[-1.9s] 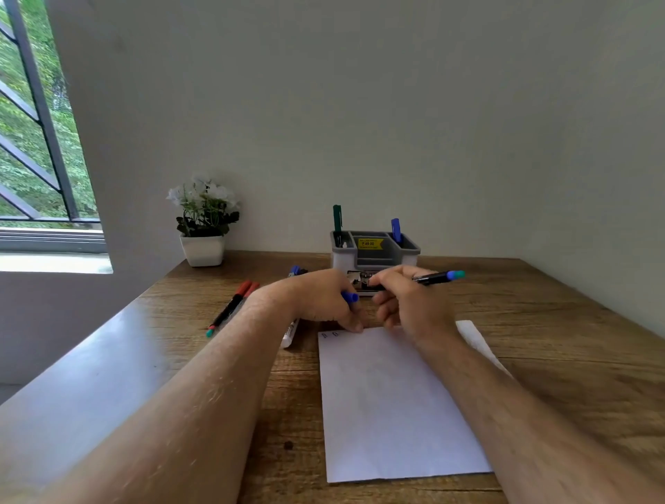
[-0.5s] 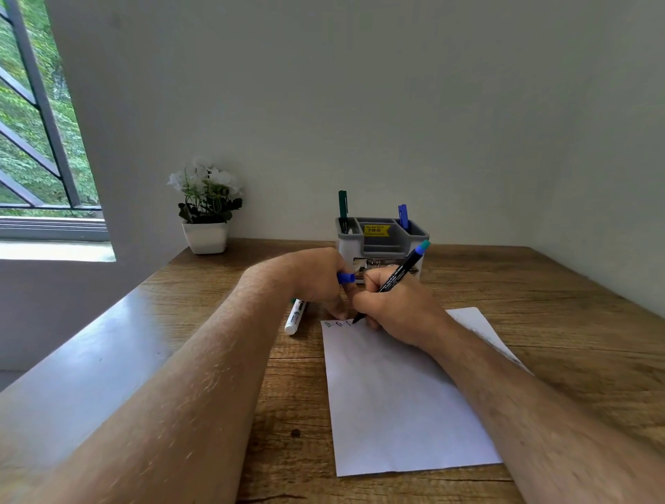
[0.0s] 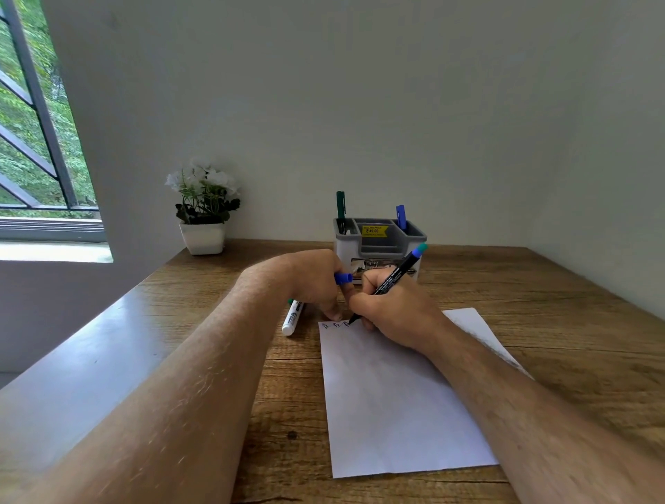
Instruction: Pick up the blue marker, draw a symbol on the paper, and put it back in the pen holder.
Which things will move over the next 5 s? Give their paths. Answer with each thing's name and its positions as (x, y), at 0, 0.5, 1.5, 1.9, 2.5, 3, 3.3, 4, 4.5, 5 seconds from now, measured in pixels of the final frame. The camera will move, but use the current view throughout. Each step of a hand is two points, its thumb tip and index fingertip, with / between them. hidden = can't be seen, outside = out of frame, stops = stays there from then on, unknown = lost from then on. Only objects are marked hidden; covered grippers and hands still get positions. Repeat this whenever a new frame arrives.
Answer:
slim black marker with blue cap: (390, 282) (393, 278) (438, 248) (414, 248) (390, 226) (386, 231) (377, 229) (341, 199) (347, 221) (350, 227)
left hand: (339, 318)/(348, 296) (338, 316)/(350, 296) (364, 246)/(356, 245) (364, 251)/(357, 245) (349, 207)/(350, 210) (346, 213)/(348, 212) (357, 216)/(344, 202) (340, 183)/(320, 154) (347, 213)/(345, 180) (328, 206)/(323, 198)
right hand: (345, 295)/(362, 309) (349, 294)/(366, 305) (404, 235)/(407, 243) (390, 238)/(391, 247) (402, 230)/(390, 219) (389, 230)/(382, 219) (384, 228)/(380, 221) (390, 224)/(395, 234) (382, 228)/(388, 239) (384, 231)/(389, 244)

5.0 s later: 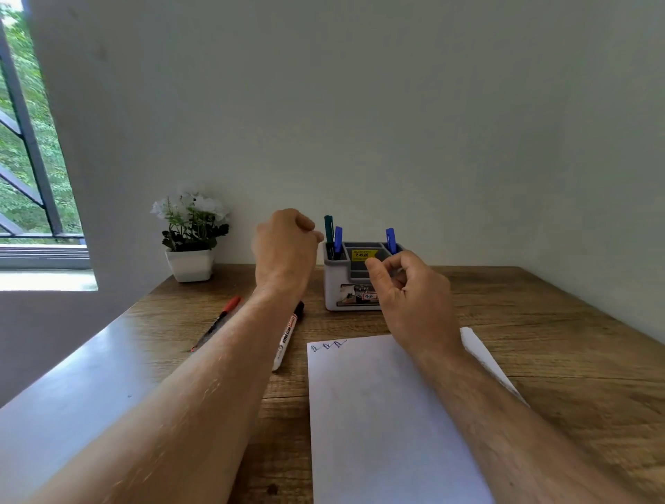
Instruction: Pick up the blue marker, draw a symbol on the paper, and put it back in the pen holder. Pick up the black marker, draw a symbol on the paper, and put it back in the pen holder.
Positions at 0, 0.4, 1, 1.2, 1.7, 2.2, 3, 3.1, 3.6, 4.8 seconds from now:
white marker with black cap: (289, 334) (289, 334) (289, 338) (302, 311) (358, 259) (384, 261) (385, 261) (384, 262) (401, 257) (399, 299)
left hand: (316, 232)/(311, 224) (301, 305)/(279, 289) (308, 309)/(290, 296) (323, 280)/(300, 282) (358, 232)/(354, 240) (366, 221)/(365, 216) (370, 233)/(367, 239) (366, 234)/(365, 241) (337, 224)/(340, 224) (337, 350)/(340, 343)
right hand: (372, 258)/(378, 270) (372, 263)/(377, 277) (365, 264)/(370, 280) (365, 265)/(369, 282) (353, 267)/(358, 251) (379, 274)/(372, 257) (375, 257)/(373, 274) (371, 256)/(371, 275) (388, 246)/(384, 273) (360, 294)/(354, 313)

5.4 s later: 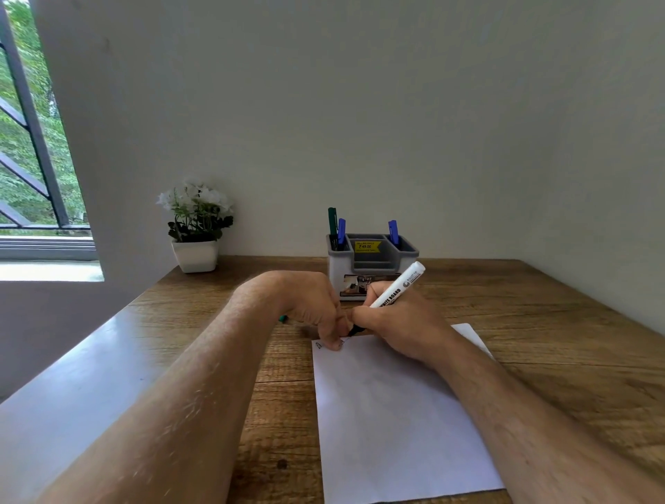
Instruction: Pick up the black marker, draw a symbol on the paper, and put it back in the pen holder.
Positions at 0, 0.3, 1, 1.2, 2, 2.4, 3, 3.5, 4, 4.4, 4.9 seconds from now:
white marker with black cap: (389, 296) (385, 299) (387, 299) (386, 300) (402, 284) (412, 261) (393, 255) (372, 248) (362, 264) (364, 258) (362, 220)
left hand: (338, 345)/(341, 333) (338, 345)/(342, 334) (339, 345)/(341, 333) (339, 344)/(340, 333) (345, 300)/(349, 307) (319, 245)/(346, 242) (335, 243)/(359, 242) (334, 223)/(331, 231) (339, 226)/(332, 236) (352, 228)/(343, 228) (362, 208)/(335, 178)
right hand: (350, 317)/(363, 319) (347, 320)/(362, 322) (347, 321)/(364, 322) (347, 321)/(366, 322) (363, 296)/(377, 299) (381, 252)/(377, 256) (392, 247)/(388, 255) (382, 250)/(377, 241) (364, 273)/(363, 268) (368, 262)/(367, 267) (412, 264)/(397, 267)

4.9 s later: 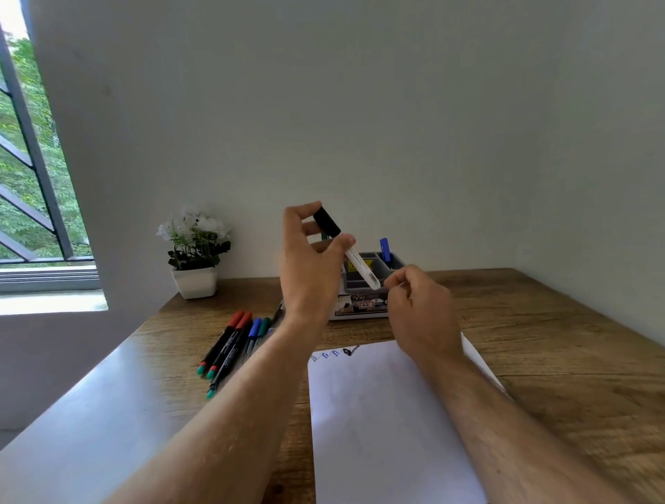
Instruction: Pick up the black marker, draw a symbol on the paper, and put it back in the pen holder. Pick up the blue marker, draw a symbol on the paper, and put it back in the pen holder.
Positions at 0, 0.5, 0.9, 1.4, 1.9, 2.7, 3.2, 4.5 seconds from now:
white marker with black cap: (347, 247) (349, 215) (348, 245) stops
thick black marker with blue cap: hidden hidden hidden hidden hidden (285, 319) (288, 319) (362, 263)
left hand: (349, 233)/(321, 207) (349, 205)/(340, 182) (346, 230)/(345, 214) (337, 227)/(328, 210) (296, 287)/(290, 282) (289, 303)/(272, 295) (302, 305)/(276, 306) (343, 233)/(342, 222)
right hand: (401, 283)/(386, 287) (374, 293)/(369, 292) (364, 295)/(364, 292) (363, 296)/(363, 293) (370, 299)/(369, 295) (363, 299)/(362, 294) (363, 298)/(363, 294) (374, 289)/(367, 273)

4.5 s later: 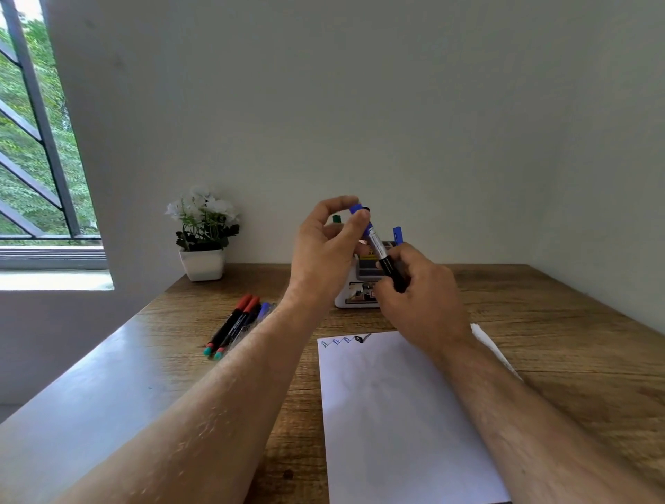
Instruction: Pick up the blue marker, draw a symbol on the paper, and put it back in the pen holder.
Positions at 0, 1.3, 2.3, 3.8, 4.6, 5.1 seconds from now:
thick black marker with blue cap: (378, 248) (405, 261) (420, 274) (405, 305) (425, 286) (418, 275)
left hand: (361, 216)/(360, 204) (340, 232)/(348, 225) (365, 345)/(361, 329) (360, 361)/(364, 346) (353, 299)/(367, 310) (336, 255)/(353, 247)
right hand: (389, 276)/(382, 260) (390, 246)/(388, 265) (396, 264)/(387, 289) (377, 322)/(388, 331) (389, 297)/(398, 302) (401, 267)/(390, 268)

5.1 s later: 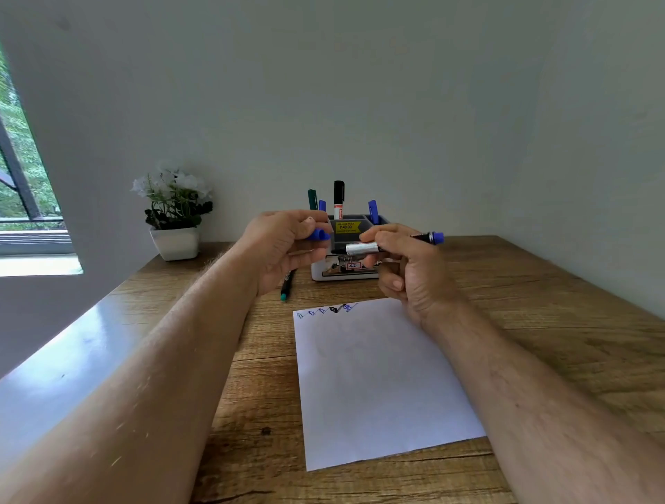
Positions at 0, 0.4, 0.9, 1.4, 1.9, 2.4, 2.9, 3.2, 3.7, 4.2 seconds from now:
thick black marker with blue cap: (389, 244) (378, 240) (354, 232) (346, 249) (352, 245) (343, 224) (342, 210) (356, 161) (356, 201) (361, 209)
left hand: (310, 227)/(327, 220) (318, 231)/(333, 223) (311, 214)/(309, 211) (318, 214)/(311, 217) (335, 211)/(323, 208) (345, 217)/(324, 183) (347, 196)/(330, 161) (357, 154)/(348, 120) (361, 193)/(356, 168) (354, 190)/(347, 175)
right hand: (373, 237)/(362, 238) (380, 229)/(373, 236) (368, 236)/(357, 226) (348, 260)/(348, 254) (351, 250)/(354, 250) (351, 243)/(351, 223) (373, 252)/(366, 232) (369, 254)/(363, 233) stops

